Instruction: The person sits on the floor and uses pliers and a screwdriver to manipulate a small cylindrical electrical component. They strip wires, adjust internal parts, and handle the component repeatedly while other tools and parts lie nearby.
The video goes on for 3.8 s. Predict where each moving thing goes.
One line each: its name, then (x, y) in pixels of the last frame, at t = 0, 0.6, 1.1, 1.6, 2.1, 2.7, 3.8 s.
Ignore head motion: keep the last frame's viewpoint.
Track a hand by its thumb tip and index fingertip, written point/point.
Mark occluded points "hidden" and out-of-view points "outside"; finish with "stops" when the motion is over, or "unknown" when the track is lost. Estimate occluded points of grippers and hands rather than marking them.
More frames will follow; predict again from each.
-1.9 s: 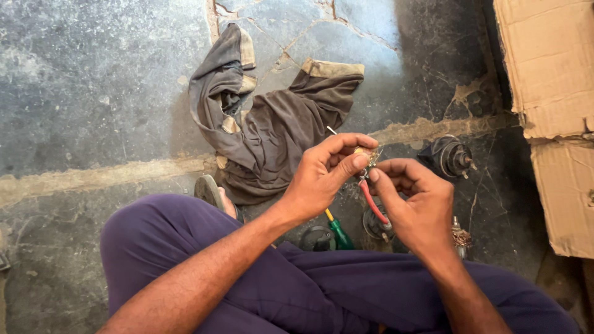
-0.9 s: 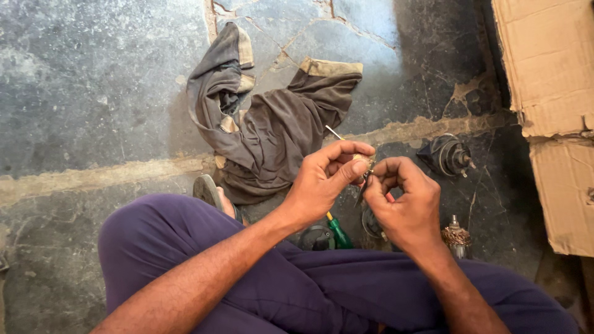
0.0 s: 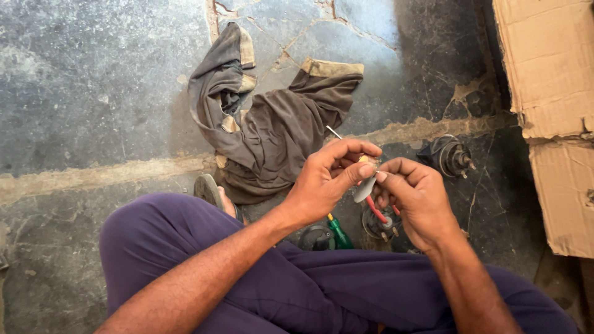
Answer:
flat metal mounting plate: (367, 186) (369, 171) (365, 184) (366, 184) (370, 179) (370, 177) (367, 173)
left hand: (369, 168)/(375, 152) (363, 160)/(371, 147) (366, 163)/(373, 149) (368, 164)/(376, 149) (369, 164)/(376, 150) (367, 161)/(375, 147) (363, 156)/(371, 143)
right hand: (380, 174)/(375, 176) (375, 174)/(378, 167) (378, 176)/(374, 172) (380, 175)/(376, 174) (379, 175)/(379, 171) (382, 173)/(379, 169) (379, 171)/(379, 163)

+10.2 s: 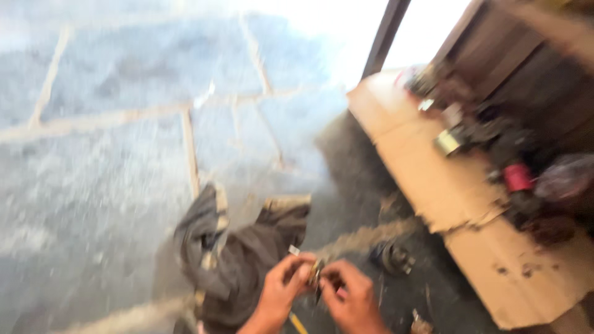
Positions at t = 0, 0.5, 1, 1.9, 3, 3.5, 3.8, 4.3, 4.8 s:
small cylindrical electrical component: (310, 276) (316, 280) (288, 261) (289, 247) (323, 285) (329, 285) (334, 282) (323, 272) (320, 273)
flat metal mounting plate: (317, 280) (324, 287) (387, 312) stops
left hand: (305, 268)/(312, 262) (313, 274)/(318, 266) (286, 251)/(291, 248) (280, 245)/(287, 239) (315, 267)/(326, 287) (322, 277)/(331, 273) (328, 277)/(338, 266) (308, 257)/(332, 263) (305, 255)/(331, 261)
right hand: (324, 282)/(327, 276) (331, 287)/(330, 266) (325, 284)/(328, 281) (317, 303)/(313, 293) (335, 292)/(336, 280) (338, 291)/(344, 289) (343, 280)/(348, 285) (369, 261)/(363, 279) (363, 268)/(359, 279)

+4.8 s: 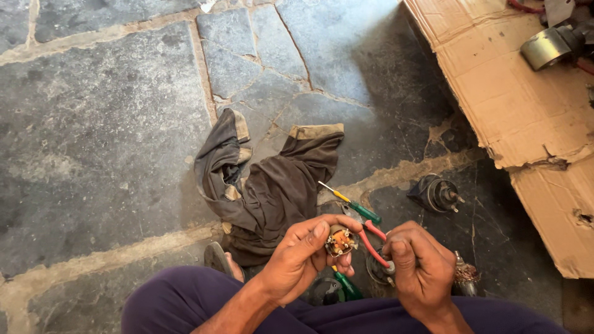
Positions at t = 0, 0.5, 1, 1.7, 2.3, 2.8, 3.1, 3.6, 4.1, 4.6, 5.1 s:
small cylindrical electrical component: (340, 241) (338, 239) (340, 239) (345, 240) (312, 198) (323, 221) (323, 236) (325, 226) (331, 228) (327, 231) (338, 242)
red-handled pliers: (365, 229) (365, 229) (365, 229) (365, 229) (365, 229) (361, 236) (372, 240) (363, 262) (371, 262) (370, 268) (404, 285)
left hand: (322, 221)/(355, 226) (320, 220)/(355, 232) (322, 223)/(358, 234) (326, 225)/(353, 228) (299, 206)/(302, 184) (309, 232)/(323, 201) (304, 247)/(325, 215) (309, 231)/(331, 205) (320, 233)/(337, 209) (328, 248)/(335, 211) (332, 257)/(344, 229)
right hand: (396, 238)/(389, 247) (386, 244)/(385, 250) (385, 245)/(384, 251) (383, 244)/(383, 250) (379, 206)/(392, 201) (363, 247)/(375, 227) (366, 256)/(369, 233) (360, 272)/(347, 256) (365, 274)/(360, 242) (365, 279)/(360, 244) (397, 297)/(387, 253)

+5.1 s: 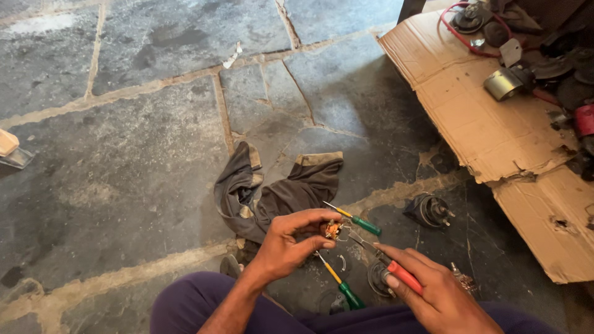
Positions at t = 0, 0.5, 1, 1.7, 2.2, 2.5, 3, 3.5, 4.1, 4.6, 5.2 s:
small cylindrical electrical component: (332, 229) (317, 212) (312, 213) (314, 210) (318, 211) (322, 212) (318, 211) (325, 216) (324, 211) (322, 214) (316, 210)
red-handled pliers: (391, 266) (371, 246) (368, 239) (368, 234) (349, 234) (354, 234) (363, 238) (375, 237) (360, 244) (359, 251) (365, 234)
left hand: (328, 243)/(337, 217) (326, 223)/(318, 200) (320, 220)/(310, 201) (322, 222)/(315, 195) (323, 222)/(320, 196) (327, 223)/(320, 197) (328, 222)/(319, 195) (317, 216)/(335, 198) (311, 212)/(331, 201) (312, 216)/(329, 204) (307, 214)/(321, 199)
right hand: (386, 276)/(377, 243) (372, 257)/(359, 242) (372, 246)/(364, 244) (371, 245)/(375, 222) (358, 257)/(351, 228) (365, 255)/(361, 224) (369, 244)/(373, 212) (376, 254)/(379, 224) (361, 260)/(370, 225) (363, 256)/(377, 229) (368, 248)/(377, 216)

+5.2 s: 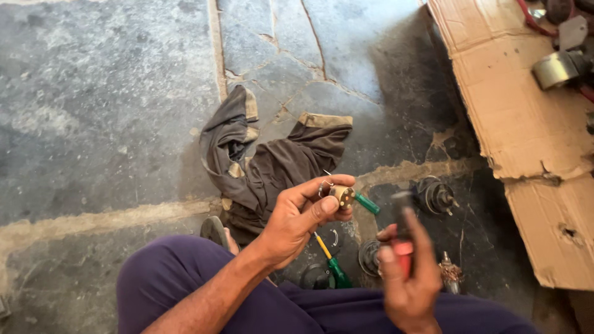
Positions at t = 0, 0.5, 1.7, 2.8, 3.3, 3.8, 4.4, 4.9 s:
red-handled pliers: (402, 241) (404, 230) stops
left hand: (331, 201)/(347, 181) (351, 221)/(356, 189) (345, 210)/(342, 185) (348, 212)/(341, 180) (347, 209)/(339, 179) (348, 208)/(342, 184) (349, 210)/(346, 179) (351, 213)/(346, 179)
right hand: (389, 247)/(409, 213) (398, 237)/(392, 211) (392, 237)/(386, 212) stops

